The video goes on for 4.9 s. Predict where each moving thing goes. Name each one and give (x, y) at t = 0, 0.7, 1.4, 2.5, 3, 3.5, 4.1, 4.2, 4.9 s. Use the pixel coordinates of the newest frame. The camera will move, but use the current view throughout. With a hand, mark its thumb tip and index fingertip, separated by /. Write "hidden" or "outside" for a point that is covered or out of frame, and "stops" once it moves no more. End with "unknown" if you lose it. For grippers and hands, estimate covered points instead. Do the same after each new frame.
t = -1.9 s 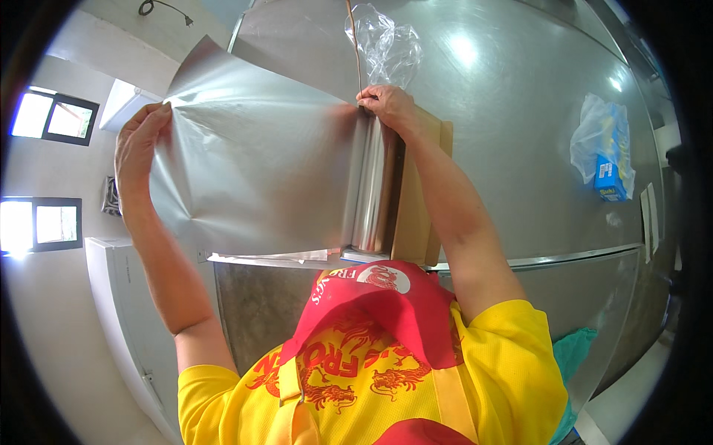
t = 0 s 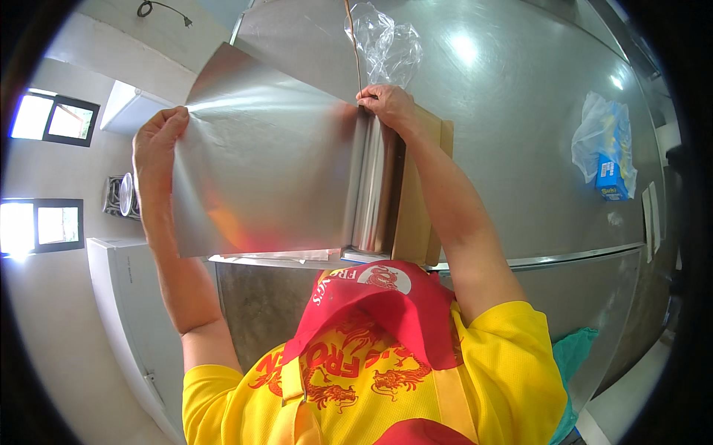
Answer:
aluminum foil sheet: (263, 161) (267, 196) (275, 189) hidden hidden hidden hidden hidden hidden
aluminum foil sheet: hidden hidden hidden (257, 163) (284, 186) (269, 189) stops
left hand: (183, 111)/(191, 114) (213, 191)/(214, 193) (365, 164)/(356, 158) (171, 122)/(177, 129) (219, 191)/(217, 193) (369, 162)/(356, 154) (334, 118)/(333, 117) (326, 104)/(319, 107) (363, 170)/(353, 168)

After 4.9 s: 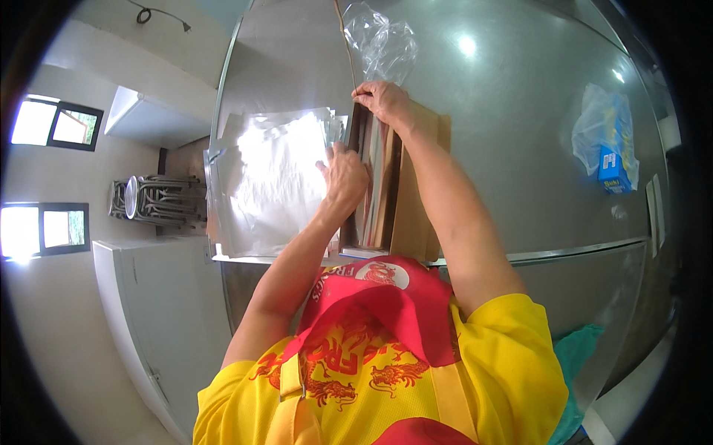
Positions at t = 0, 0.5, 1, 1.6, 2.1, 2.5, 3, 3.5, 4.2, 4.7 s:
aluminum foil sheet: hidden (293, 163) (252, 157) (276, 183) (255, 202) (255, 202) hidden hidden hidden hidden
aluminum foil sheet: hidden hidden hidden hidden hidden (313, 166) (256, 159) (282, 187) (274, 186) hidden
left hand: (362, 168)/(351, 166) (239, 126)/(239, 139) (172, 119)/(178, 131) (227, 191)/(222, 195) (364, 169)/(352, 163) (279, 140)/(279, 137) (171, 133)/(178, 136) (223, 199)/(221, 201) (361, 166)/(353, 163) (202, 128)/(209, 128)

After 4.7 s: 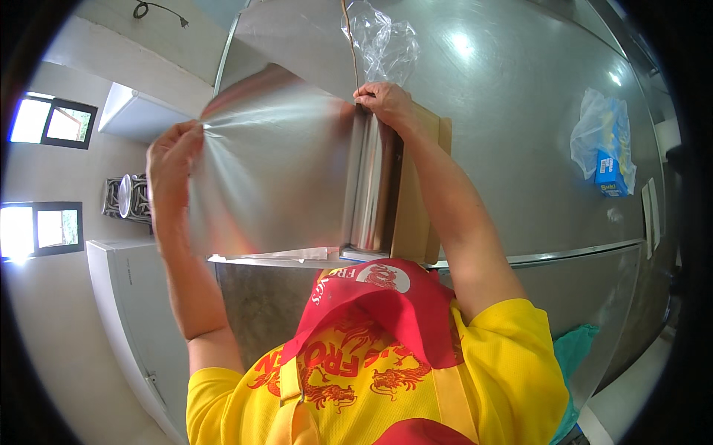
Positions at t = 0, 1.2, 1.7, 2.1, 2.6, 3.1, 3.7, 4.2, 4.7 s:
aluminum foil sheet: (271, 167) (274, 190) (274, 190) hidden hidden hidden hidden hidden hidden
aluminum foil sheet: hidden hidden hidden (292, 172) (258, 165) (277, 177) (266, 188) (266, 188) hidden
aluminum foil sheet: hidden hidden hidden hidden hidden hidden hidden (346, 179) (266, 159)
left hand: (200, 126)/(207, 127) (233, 188)/(224, 185) (361, 167)/(352, 162) (246, 131)/(249, 132) (164, 131)/(170, 128) (202, 168)/(203, 171) (332, 178)/(328, 165) (324, 152)/(322, 149) (187, 123)/(192, 120)

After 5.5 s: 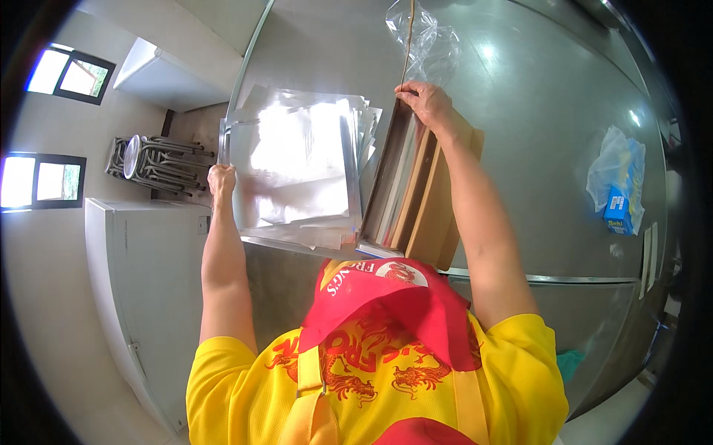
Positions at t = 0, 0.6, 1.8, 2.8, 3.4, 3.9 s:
aluminum foil sheet: hidden hidden (288, 129) (289, 169) stops
left hand: (232, 168)/(228, 170) (386, 165)/(376, 158) (187, 81)/(195, 81) (318, 158)/(314, 145) (386, 164)/(376, 155) (286, 95)/(288, 98)

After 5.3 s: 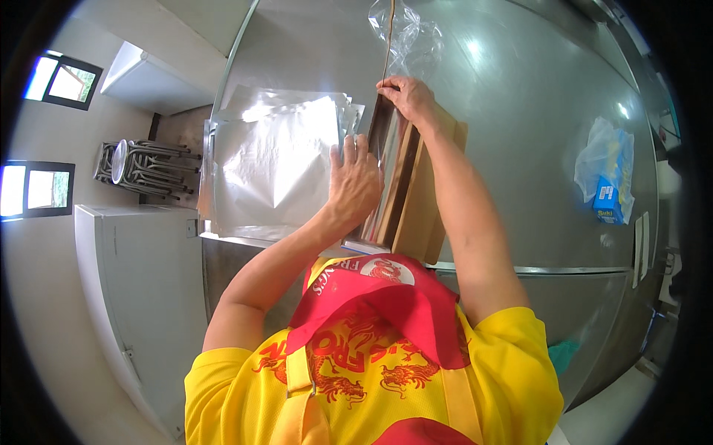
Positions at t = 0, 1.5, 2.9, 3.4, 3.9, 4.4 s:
aluminum foil sheet: hidden hidden (274, 136) (278, 169) (294, 189) (294, 189)
left hand: (374, 171)/(367, 162) (218, 172)/(211, 172) (187, 86)/(189, 95) (216, 167)/(214, 170) (375, 168)/(369, 157) (310, 118)/(308, 118)

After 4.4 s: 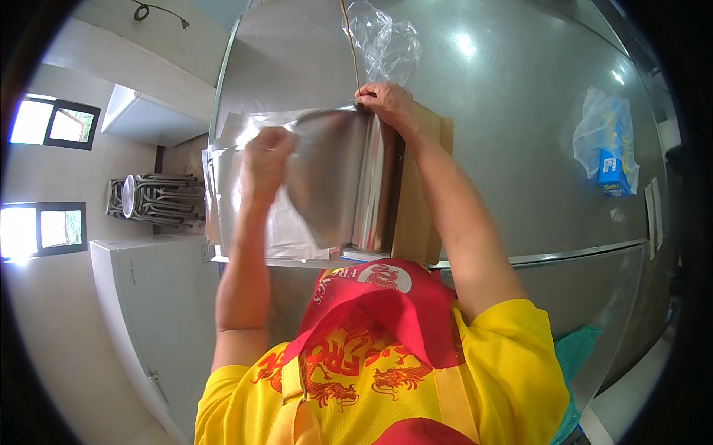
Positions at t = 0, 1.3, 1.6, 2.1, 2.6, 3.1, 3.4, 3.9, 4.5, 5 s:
aluminum foil sheet: (321, 176) (250, 204) (250, 204) (250, 204) hidden hidden hidden hidden hidden hidden
aluminum foil sheet: hidden hidden hidden (313, 178) (258, 162) (281, 195) (270, 196) (270, 196) hidden hidden
aluminum foil sheet: hidden hidden hidden hidden hidden hidden hidden (352, 175) (252, 161) (284, 187)
left hand: (292, 137)/(292, 137) (241, 180)/(233, 175) (365, 177)/(354, 168) (289, 138)/(288, 140) (174, 124)/(179, 136) (224, 193)/(223, 197) (295, 181)/(288, 169) (336, 155)/(332, 154) (162, 132)/(169, 134) (221, 194)/(220, 196)

